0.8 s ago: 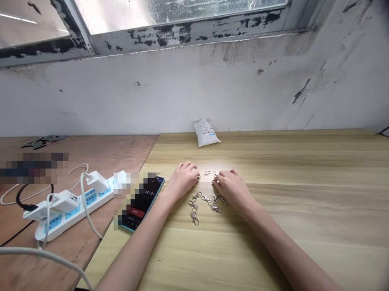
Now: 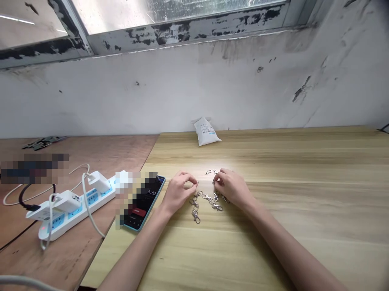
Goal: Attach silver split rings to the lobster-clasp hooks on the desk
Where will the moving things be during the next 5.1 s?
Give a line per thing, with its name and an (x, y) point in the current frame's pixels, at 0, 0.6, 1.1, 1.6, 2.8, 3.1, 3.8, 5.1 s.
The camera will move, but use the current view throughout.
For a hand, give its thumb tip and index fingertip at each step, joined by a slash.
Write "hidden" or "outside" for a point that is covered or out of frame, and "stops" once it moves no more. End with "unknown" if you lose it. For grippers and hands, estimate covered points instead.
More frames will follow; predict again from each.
silver lobster-clasp hook: (216, 179) (204, 183) (206, 183) (206, 183) (202, 183) (202, 185) hidden (195, 189)
silver lobster-clasp hook: (215, 171) (215, 171) (215, 171) (215, 171) (215, 171) (215, 171) (213, 176) (209, 183)
left hand: (195, 184)/(198, 184) (201, 186)/(201, 186) (205, 189)/(203, 189) (205, 188)/(203, 189) (201, 183)/(201, 182) (199, 185)/(200, 188) (194, 185)/(198, 179) (192, 180)/(193, 181)
right hand: (219, 181)/(216, 183) (207, 180)/(206, 184) (209, 179)/(208, 185) (209, 181)/(207, 183) (204, 184)/(203, 192) (204, 183)/(204, 194) (218, 176)/(215, 176) (214, 181)/(212, 185)

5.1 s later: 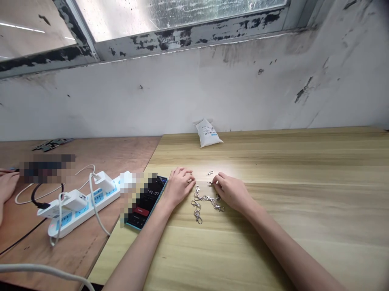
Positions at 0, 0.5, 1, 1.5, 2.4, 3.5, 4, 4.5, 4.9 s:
left hand: (195, 181)/(196, 181) (198, 181)/(199, 183) (196, 182)/(199, 181) (198, 181)/(202, 181) (200, 186)/(204, 187) (204, 186)/(204, 185) (203, 184)/(202, 183) (204, 185)/(203, 185) (205, 184)/(205, 186)
right hand: (217, 182)/(215, 186) (216, 183)/(215, 186) (215, 184)/(214, 187) (212, 186)/(210, 189) (210, 187)/(209, 190) (210, 187)/(210, 191) (210, 185)/(210, 188) (211, 182)/(208, 184) (204, 188)/(203, 189)

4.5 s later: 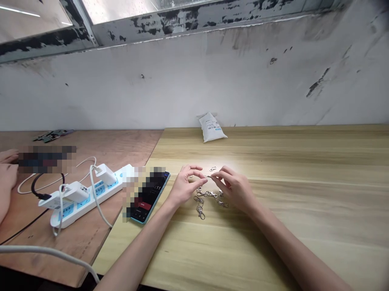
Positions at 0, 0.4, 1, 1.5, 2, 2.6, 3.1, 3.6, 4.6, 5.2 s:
silver lobster-clasp hook: (210, 177) (206, 179) (208, 177) (212, 182) (215, 188) (215, 188) (215, 188) hidden hidden hidden
silver lobster-clasp hook: (213, 168) (213, 168) (213, 168) (213, 168) (213, 168) (214, 173) (212, 176) (207, 180) stops
left hand: (207, 180)/(205, 180) (209, 179)/(208, 181) (208, 177)/(210, 177) (205, 179)/(207, 181) (191, 177)/(192, 174) (194, 176)/(194, 177) (198, 179)/(197, 181) (199, 181)/(199, 182) (200, 182)/(201, 183) (201, 182)/(202, 183)
right hand: (214, 177)/(211, 179) (207, 183)/(206, 185) (208, 182)/(204, 186) (214, 178)/(214, 190) (222, 179)/(221, 186) (216, 172)/(217, 176) (216, 176)/(215, 179) (211, 180)/(210, 182) stops

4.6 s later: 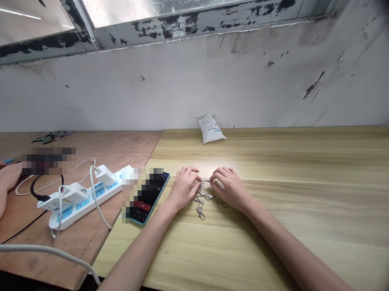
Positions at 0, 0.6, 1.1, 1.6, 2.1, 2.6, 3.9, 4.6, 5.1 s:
left hand: (200, 182)/(201, 184) (200, 183)/(202, 184) (201, 183)/(202, 184) (200, 182)/(201, 185) (202, 182)/(202, 184) (203, 178)/(202, 177) (206, 181)/(209, 180) (207, 184)/(209, 185) (206, 185)/(209, 187)

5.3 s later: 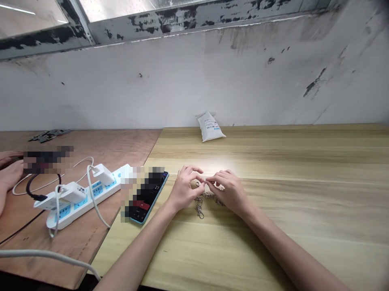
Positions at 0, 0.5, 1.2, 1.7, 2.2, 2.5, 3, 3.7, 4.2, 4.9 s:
silver lobster-clasp hook: (205, 181) (200, 179) (202, 182) (198, 181) (205, 180) (207, 177) (201, 182) (214, 161) stops
small silver split ring: hidden hidden hidden hidden hidden hidden hidden (203, 160) (203, 160) (205, 171)
left hand: (203, 183)/(204, 186) (197, 178)/(198, 180) (200, 183)/(201, 185) (195, 177)/(196, 179) (201, 179)/(203, 180) (202, 182)/(202, 184) (198, 181)/(199, 183) (197, 182)/(199, 180) (201, 187)/(201, 190) (198, 184)/(199, 186)
right hand: (208, 181)/(206, 184) (210, 181)/(206, 182) (208, 182)/(203, 182) (202, 195)/(202, 200) (206, 182)/(208, 189) (211, 178)/(209, 181) (208, 183)/(204, 185) (215, 177)/(212, 178) (212, 175)/(210, 172) (204, 167)/(203, 163)

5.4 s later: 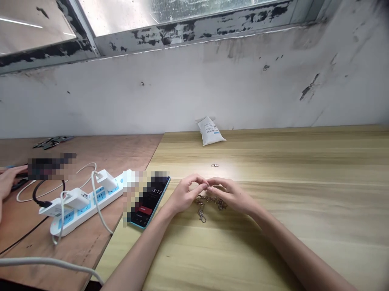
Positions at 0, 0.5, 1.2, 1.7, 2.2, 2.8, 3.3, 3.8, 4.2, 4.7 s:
silver lobster-clasp hook: (215, 165) (215, 165) (215, 165) (215, 165) (217, 173) (219, 184) (221, 179) stops
left hand: (206, 184)/(208, 188) (200, 181)/(202, 183) (203, 184)/(206, 186) (198, 177)/(199, 180) (208, 186)/(210, 187) (218, 192)/(220, 192) (214, 192)/(216, 194) (216, 189)/(215, 188) (212, 187)/(214, 188) (206, 186)/(207, 188)
right hand: (209, 188)/(202, 190) (206, 197)/(204, 200) (214, 183)/(212, 186) (220, 163)/(217, 164) (217, 177)/(211, 170) (224, 189)/(217, 185) (224, 178)/(220, 177) (220, 183)/(210, 184) (216, 186)/(219, 198) (215, 194)/(213, 199)

